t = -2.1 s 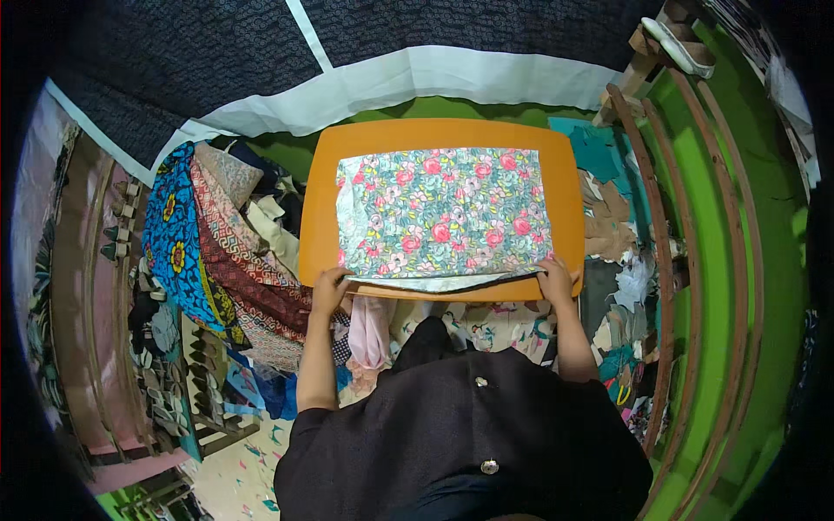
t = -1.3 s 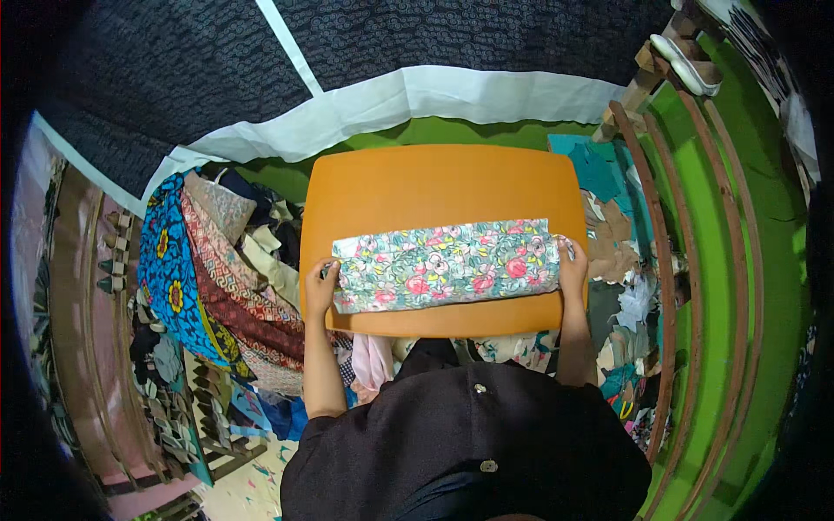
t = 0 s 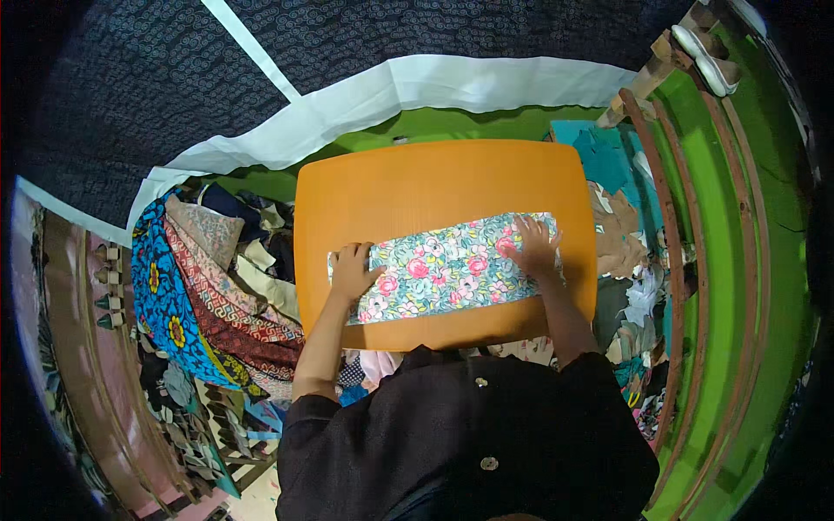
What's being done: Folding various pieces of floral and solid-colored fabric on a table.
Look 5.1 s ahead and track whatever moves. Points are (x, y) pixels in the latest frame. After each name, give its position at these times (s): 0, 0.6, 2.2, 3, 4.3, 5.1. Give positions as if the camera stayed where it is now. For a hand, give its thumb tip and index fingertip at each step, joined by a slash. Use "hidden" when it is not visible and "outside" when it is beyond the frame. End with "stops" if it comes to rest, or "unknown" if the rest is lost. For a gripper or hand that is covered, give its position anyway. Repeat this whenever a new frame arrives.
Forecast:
pink and teal floral fabric: (446, 268) (446, 231) (486, 250) (488, 270) (485, 278) (490, 290)
left hand: (383, 268)/(369, 243) (346, 255)/(340, 246) (457, 329)/(452, 300) (438, 339)/(427, 334) (416, 331)/(440, 321) (418, 348)/(426, 337)
right hand: (506, 250)/(520, 219) (554, 222)/(542, 209) (490, 301)/(485, 270) (510, 338)/(508, 331) (481, 354)/(467, 341) (502, 356)/(491, 341)

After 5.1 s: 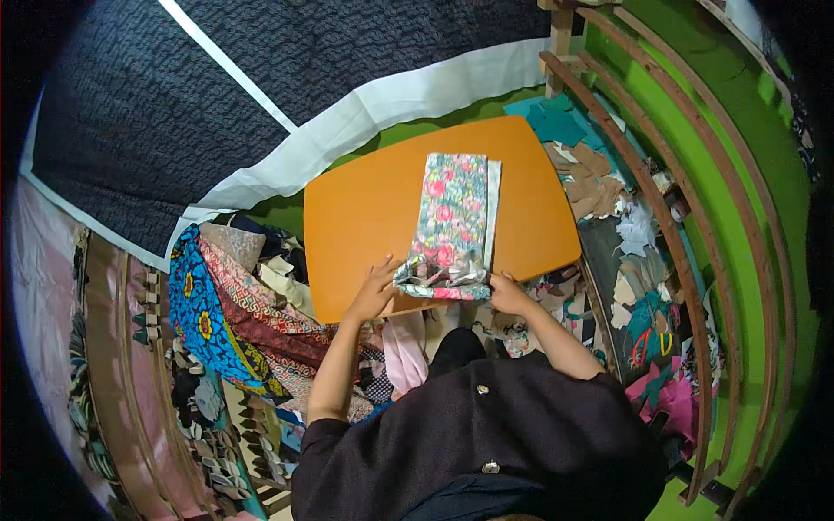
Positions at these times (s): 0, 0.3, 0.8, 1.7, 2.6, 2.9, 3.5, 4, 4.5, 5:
pink and teal floral fabric: (453, 228) (453, 238) (451, 224) (450, 225) (425, 167) (455, 245) (460, 242) (480, 250) (499, 273) (545, 299)
left hand: (397, 287)/(404, 277) (408, 283)/(413, 281) (421, 212)/(420, 216) (445, 218)/(439, 200) (419, 201)/(415, 191) (457, 288)/(458, 271) (459, 290)/(444, 265) (446, 255)/(429, 245) (475, 280)/(473, 278) (508, 313)/(517, 285)
right hand: (487, 296)/(473, 283) (489, 278)/(487, 269) (479, 200)/(482, 202) (450, 213)/(449, 193) (489, 246)/(498, 229) (522, 240)/(532, 233) (518, 260)/(512, 241) (494, 277)/(518, 265) (514, 285)/(516, 281) (561, 337)/(578, 321)

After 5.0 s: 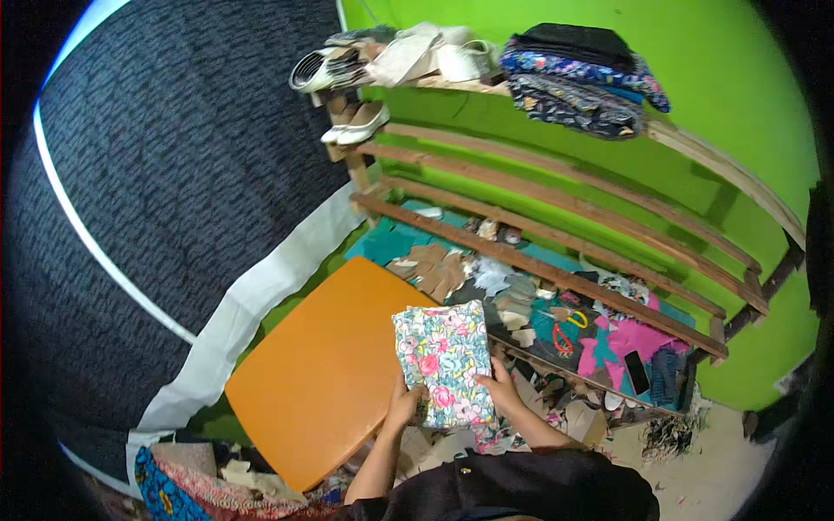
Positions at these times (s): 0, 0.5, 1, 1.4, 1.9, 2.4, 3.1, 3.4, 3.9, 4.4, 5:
pink and teal floral fabric: (444, 363) (609, 312) (715, 160) (661, 119) (678, 132) (680, 143) (680, 143) hidden hidden hidden hidden
pale pink fabric: (399, 494) (399, 494) (399, 494) (399, 494) (399, 494) (399, 494) (399, 494) (399, 494) (399, 494) (400, 493) (391, 476)
left hand: (424, 390)/(417, 368) (566, 337)/(565, 309) (698, 150)/(688, 121) (658, 71)/(653, 36) (670, 159)/(690, 134) (664, 179)/(676, 147) (433, 461)/(422, 451) outside outside (427, 504)/(423, 517) (434, 499)/(425, 502)
right hand: (476, 377)/(481, 360) (635, 359)/(642, 339) (747, 191)/(752, 170) (706, 131)/(704, 125) (704, 130)/(700, 123) (712, 162)/(714, 143) (493, 357)/(490, 346) (368, 477)/(361, 472) (336, 509)/(328, 507) (405, 491)/(399, 492) (411, 481)/(404, 480)

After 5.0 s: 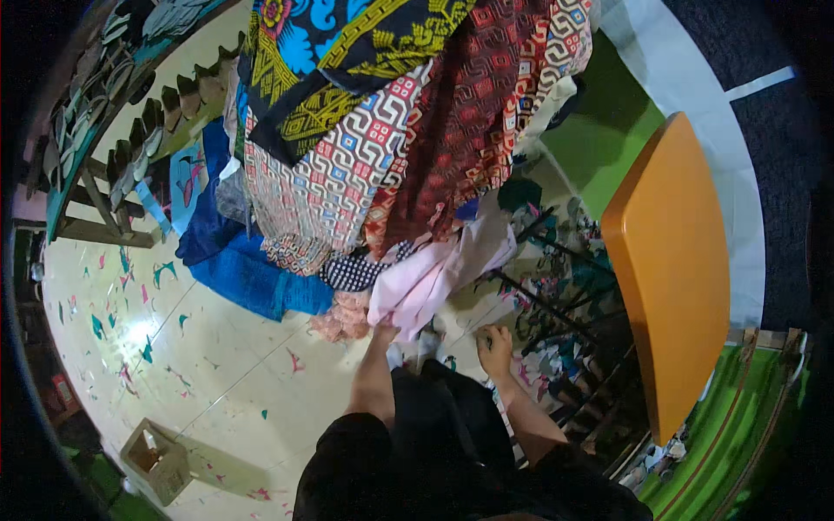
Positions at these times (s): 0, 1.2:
left hand: (394, 334)/(386, 315) (761, 422)/(778, 377)

